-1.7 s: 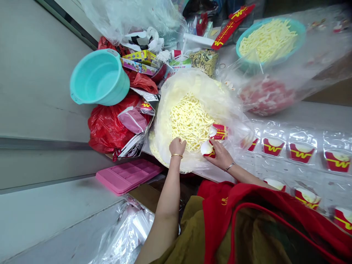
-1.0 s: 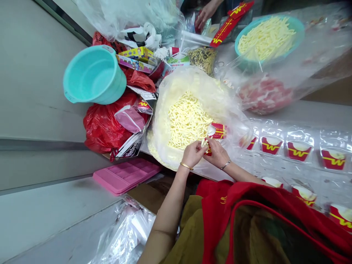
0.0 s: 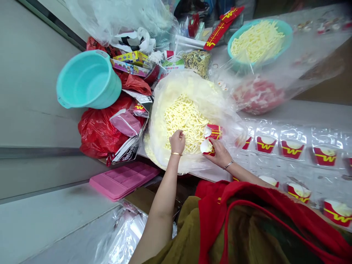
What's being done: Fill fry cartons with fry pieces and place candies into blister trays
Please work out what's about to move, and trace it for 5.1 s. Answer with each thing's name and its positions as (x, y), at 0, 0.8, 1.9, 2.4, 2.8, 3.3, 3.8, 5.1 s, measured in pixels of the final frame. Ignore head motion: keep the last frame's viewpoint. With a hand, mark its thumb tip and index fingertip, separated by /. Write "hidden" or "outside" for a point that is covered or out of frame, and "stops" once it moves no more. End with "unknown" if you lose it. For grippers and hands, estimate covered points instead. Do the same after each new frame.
red paper fry carton: (207, 148) (231, 150) outside hidden hidden hidden hidden hidden
red paper fry carton: (212, 131) (212, 131) (212, 131) (212, 131) (212, 131) (211, 133) (201, 131) (198, 142)
left hand: (184, 136)/(185, 133) (236, 151)/(235, 148) outside outside (212, 134)/(209, 130) (208, 131)/(207, 130) (195, 127)/(192, 126) (189, 134)/(186, 136)
right hand: (205, 154)/(208, 139) (227, 155)/(232, 139) outside unknown

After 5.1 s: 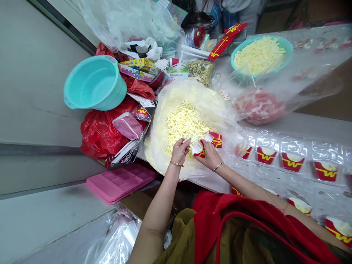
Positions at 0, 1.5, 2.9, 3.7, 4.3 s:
red paper fry carton: (199, 149) (208, 151) (204, 148) (205, 151) (210, 147)
left hand: (191, 142)/(187, 142) (202, 146)/(205, 146) (200, 146)/(199, 149) (204, 150)/(204, 153) (186, 128)/(186, 128)
right hand: (196, 155)/(200, 140) (204, 155)/(207, 142) (199, 152)/(201, 139) (202, 153)/(201, 141) (206, 151)/(212, 137)

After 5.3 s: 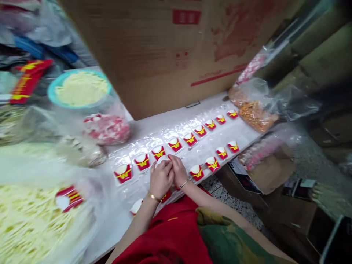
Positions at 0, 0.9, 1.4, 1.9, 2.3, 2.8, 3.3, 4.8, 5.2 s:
red paper fry carton: (167, 163) (244, 139) hidden hidden hidden hidden hidden hidden hidden
red paper fry carton: (69, 199) (69, 199) (69, 199) (69, 199) (79, 212) (37, 235) (67, 233) (75, 230) (60, 235)
left hand: (172, 171)/(176, 166) (244, 138)/(244, 140) (198, 155)/(199, 153) (62, 217)/(52, 220) (60, 228)/(60, 230) (3, 261)/outside outside (42, 235)/(41, 237) outside
right hand: (169, 167)/(168, 156) (243, 141)/(243, 136) unknown

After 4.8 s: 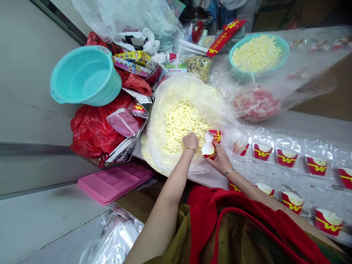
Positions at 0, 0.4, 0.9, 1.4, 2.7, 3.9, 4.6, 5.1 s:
red paper fry carton: (209, 150) (203, 146) (203, 154) (205, 151) (203, 152) (202, 148) (213, 156) (273, 170)
left hand: (196, 138)/(195, 138) (191, 142)/(186, 145) (201, 151)/(199, 154) (185, 143)/(184, 140) (176, 139)/(179, 136) (183, 134)/(182, 135) (215, 158)/(213, 157) (301, 189)/(308, 190)
right hand: (206, 157)/(212, 142) (200, 152)/(205, 137) (200, 159)/(200, 145) (203, 157)/(206, 142) (201, 157)/(204, 143) (200, 153)/(205, 139) (212, 163)/(213, 149) (291, 180)/(302, 169)

